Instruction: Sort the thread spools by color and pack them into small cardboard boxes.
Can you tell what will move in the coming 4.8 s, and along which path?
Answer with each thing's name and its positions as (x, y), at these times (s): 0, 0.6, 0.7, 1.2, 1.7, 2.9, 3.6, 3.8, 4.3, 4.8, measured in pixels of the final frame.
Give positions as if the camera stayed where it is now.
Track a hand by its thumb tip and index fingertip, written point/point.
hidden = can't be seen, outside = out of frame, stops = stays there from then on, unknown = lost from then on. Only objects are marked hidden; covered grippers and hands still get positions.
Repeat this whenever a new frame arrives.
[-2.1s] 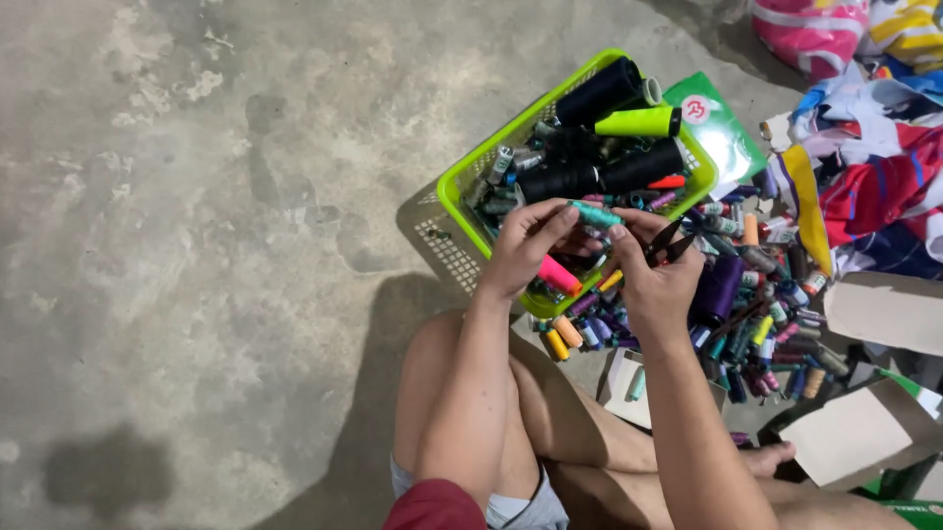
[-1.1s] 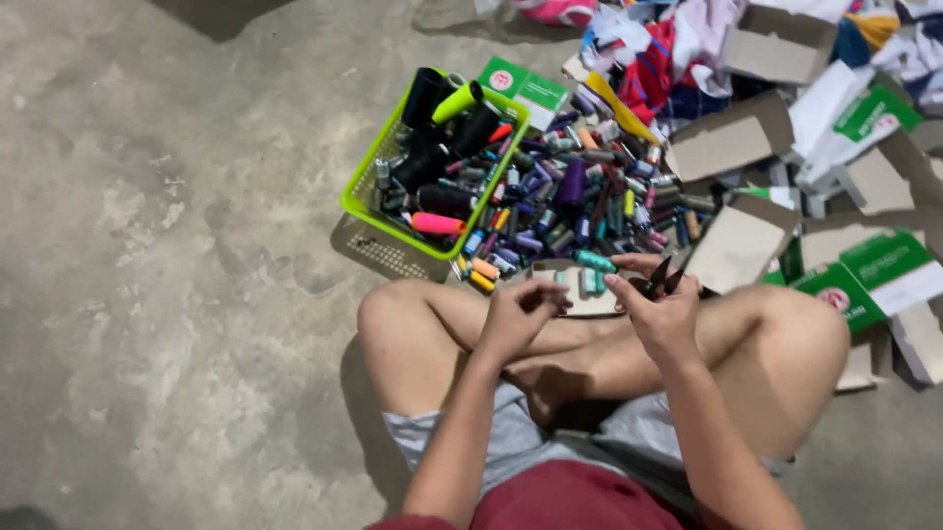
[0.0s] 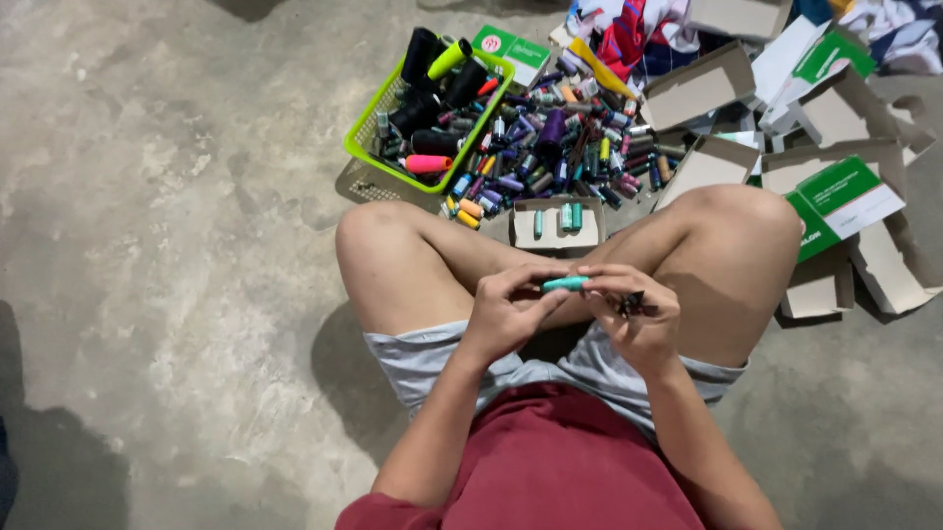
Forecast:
teal thread spool: (566, 284) (554, 206) (553, 192) (549, 194) (561, 187) (550, 195) (539, 188) (547, 184) (540, 186) (539, 189)
black thread snips: (634, 305) (605, 212) (596, 192) (592, 195) (605, 197) (592, 197) (578, 192) (587, 186) (582, 190) (579, 191)
left hand: (571, 293)/(567, 269) (551, 208)/(553, 193) (544, 194)/(548, 182) (531, 201)/(529, 199) (546, 231)/(547, 223) (540, 205)/(541, 184) (528, 202)/(535, 179) (532, 208)/(538, 186) (537, 192)/(532, 177) (540, 203)/(539, 182)
right hand: (578, 289)/(577, 287) (566, 214)/(565, 197) (558, 201)/(559, 185) (560, 199)/(562, 186) (571, 194)/(575, 182) (561, 201)/(563, 187) (549, 195)/(553, 184) (555, 187)/(559, 174) (552, 192)/(553, 179) (554, 194)/(552, 180)

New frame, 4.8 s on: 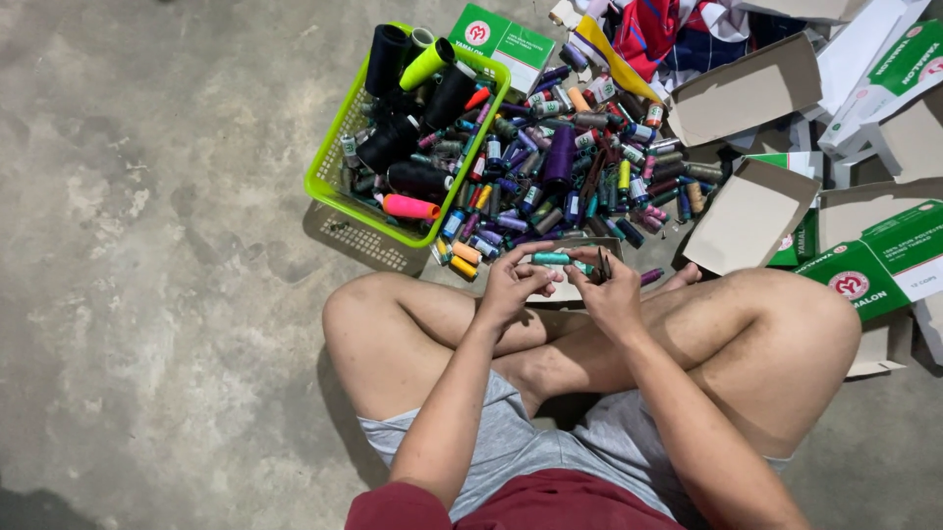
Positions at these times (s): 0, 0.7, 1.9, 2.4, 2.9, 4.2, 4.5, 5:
black thread snips: (603, 266) (578, 263) hidden hidden hidden (615, 259) stops
left hand: (554, 274)/(551, 244) (544, 266)/(539, 240) (556, 279)/(559, 244) (555, 282)/(560, 246) (549, 276)/(548, 239) (500, 250)/(485, 220) (541, 251)/(539, 235) (556, 277)/(559, 254)
right hand: (570, 266)/(569, 252) (587, 260)/(572, 252) (559, 273)/(558, 295) (562, 275)/(561, 295) (568, 263)/(566, 285) (583, 253)/(587, 247) (566, 261)/(571, 250) (569, 257)/(572, 247)

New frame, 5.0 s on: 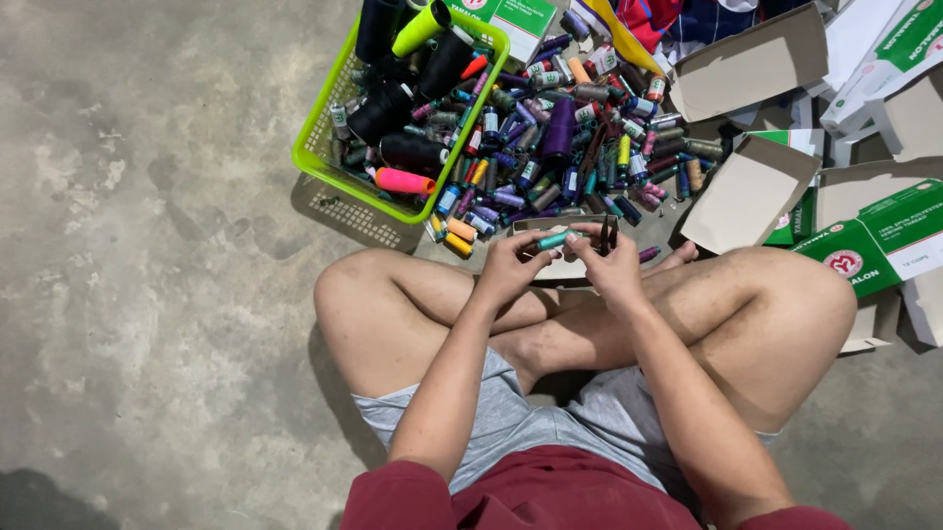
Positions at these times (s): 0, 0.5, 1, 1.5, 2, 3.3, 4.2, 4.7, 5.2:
teal thread spool: (553, 240) (561, 244) (539, 238) (531, 241) stops
black thread snips: (607, 237) (609, 236) (549, 229) hidden hidden hidden hidden hidden hidden
slim teal thread spool: (542, 250) (542, 250) hidden hidden hidden (519, 238) stops
pale mint thread spool: (575, 236) (575, 236) (575, 236) (575, 236) (575, 236) hidden (535, 235) stops
teal thread spool: (588, 230) (588, 230) (588, 230) (588, 230) (588, 230) hidden (548, 234) stops
left hand: (554, 253)/(558, 230) (491, 222)/(491, 211) (519, 247)/(510, 231) (518, 252)/(518, 237) (524, 254)/(522, 246) (527, 260)/(525, 245) (525, 262)/(533, 259) (519, 246)/(510, 232) (514, 257)/(506, 235)
right hand: (567, 233)/(571, 223) (575, 236)/(582, 226) (538, 246)/(539, 233) (548, 250)/(547, 241) (543, 251)/(536, 232) (559, 242)/(554, 230) (557, 253)/(557, 235) (594, 235)/(589, 222) (616, 236)/(631, 246)

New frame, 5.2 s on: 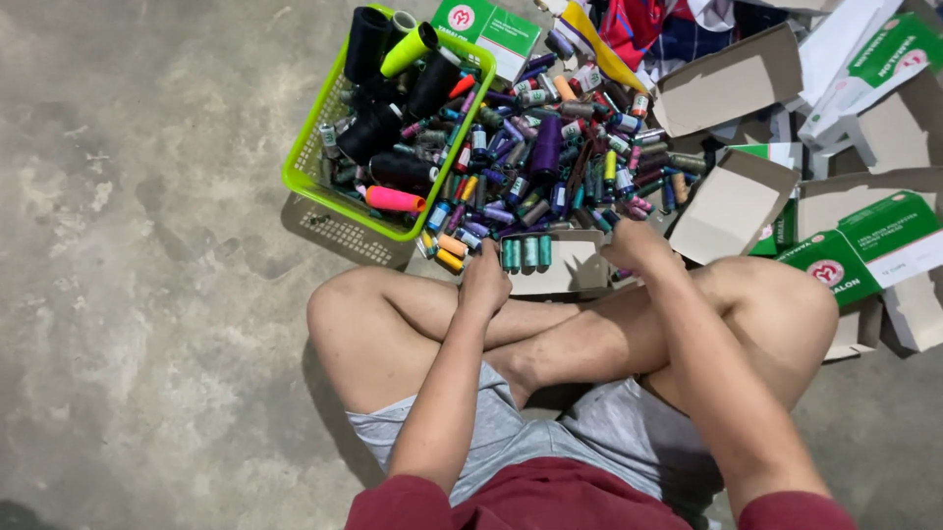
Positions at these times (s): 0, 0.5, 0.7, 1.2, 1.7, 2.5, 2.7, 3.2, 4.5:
large purple thread cone: (547, 147) (547, 147) (547, 147) (547, 147) (547, 147) (547, 147) (541, 148) (542, 142) (529, 128)
left hand: (503, 273)/(495, 251) (505, 271)/(495, 251) (508, 271)/(495, 252) (507, 259)/(496, 244) (542, 227)/(535, 223) (514, 178)/(502, 164) (514, 190)/(500, 171) (512, 184)/(505, 168) (511, 163)/(505, 154)
right hand: (603, 250)/(618, 259) (600, 252)/(605, 256) (600, 252)/(604, 255) (608, 242)/(608, 243) (601, 221)/(606, 213) (547, 153)/(564, 175) (532, 156)/(554, 192) (553, 149)/(557, 162) (561, 175)/(569, 169)

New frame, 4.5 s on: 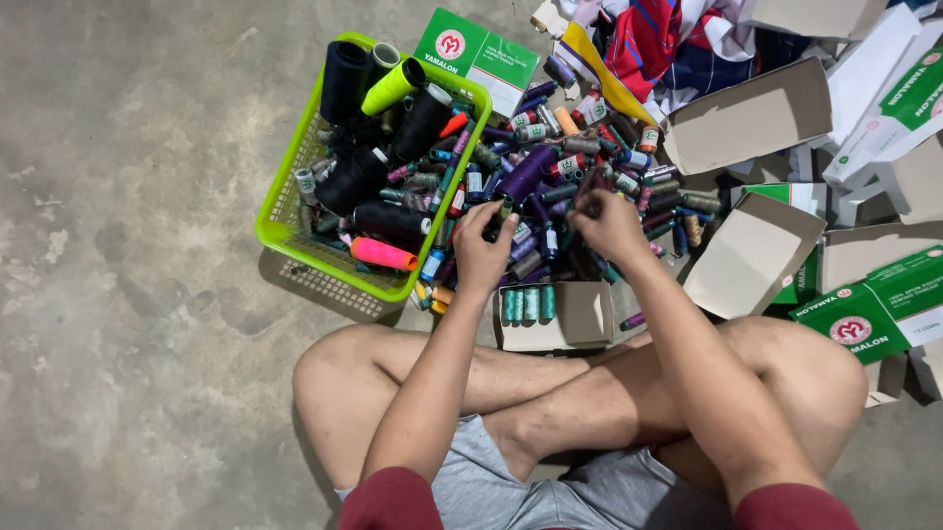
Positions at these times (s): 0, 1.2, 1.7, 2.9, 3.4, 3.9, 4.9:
black thread snips: (594, 194) hidden hidden hidden hidden (717, 194) (710, 193)
left hand: (513, 217)/(506, 205) (547, 256)/(546, 253) (539, 257)/(541, 228) (543, 253)/(545, 244) (524, 261)/(524, 258) (582, 271)/(585, 256) (572, 208)/(575, 180)
right hand: (566, 220)/(574, 212) (576, 247)/(584, 256) (588, 224)/(577, 227) (672, 222)/(658, 224) (620, 262)/(604, 261) (702, 207)/(697, 186) (697, 203)/(696, 194)

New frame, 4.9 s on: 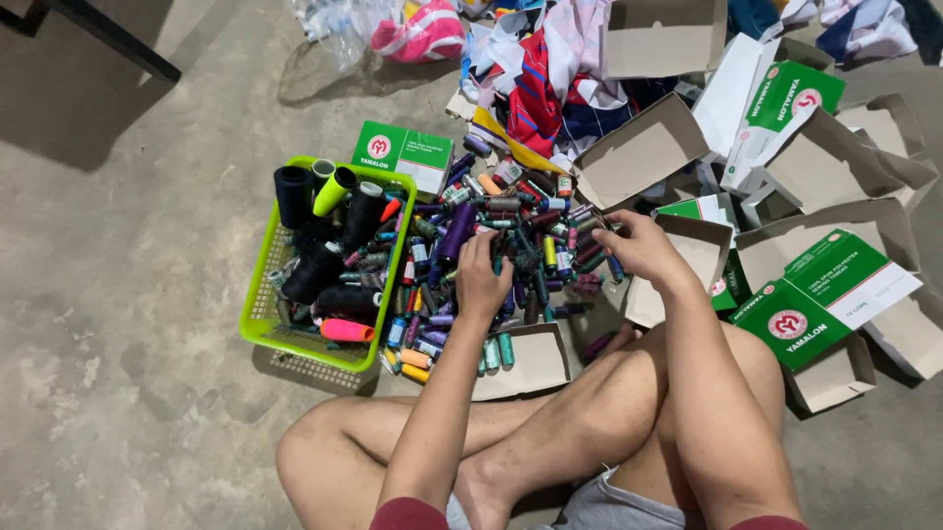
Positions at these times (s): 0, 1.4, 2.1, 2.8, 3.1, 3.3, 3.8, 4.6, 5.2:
black thread snips: (609, 224) (594, 226) (605, 212) (599, 222) (597, 223) (633, 207) (729, 195) (777, 212) (752, 202)
olive-brown strip: hidden (547, 239) (552, 248) (562, 244) (560, 246) (589, 222) (633, 186) stops
left hand: (502, 259)/(497, 235) (525, 236)/(515, 228) (552, 265)/(546, 248) (566, 256)/(563, 239) (563, 257)/(562, 235) (548, 249)/(549, 231) (545, 259)/(550, 257) (648, 298)/(658, 287) (593, 278)/(597, 273)
right hand: (596, 236)/(601, 227) (566, 239)/(564, 231) (576, 213)/(577, 229) (569, 240)/(575, 242) (566, 244)/(573, 244) (600, 215)/(603, 216) (690, 182)/(704, 175) (747, 193)/(754, 186) (720, 187)/(723, 179)

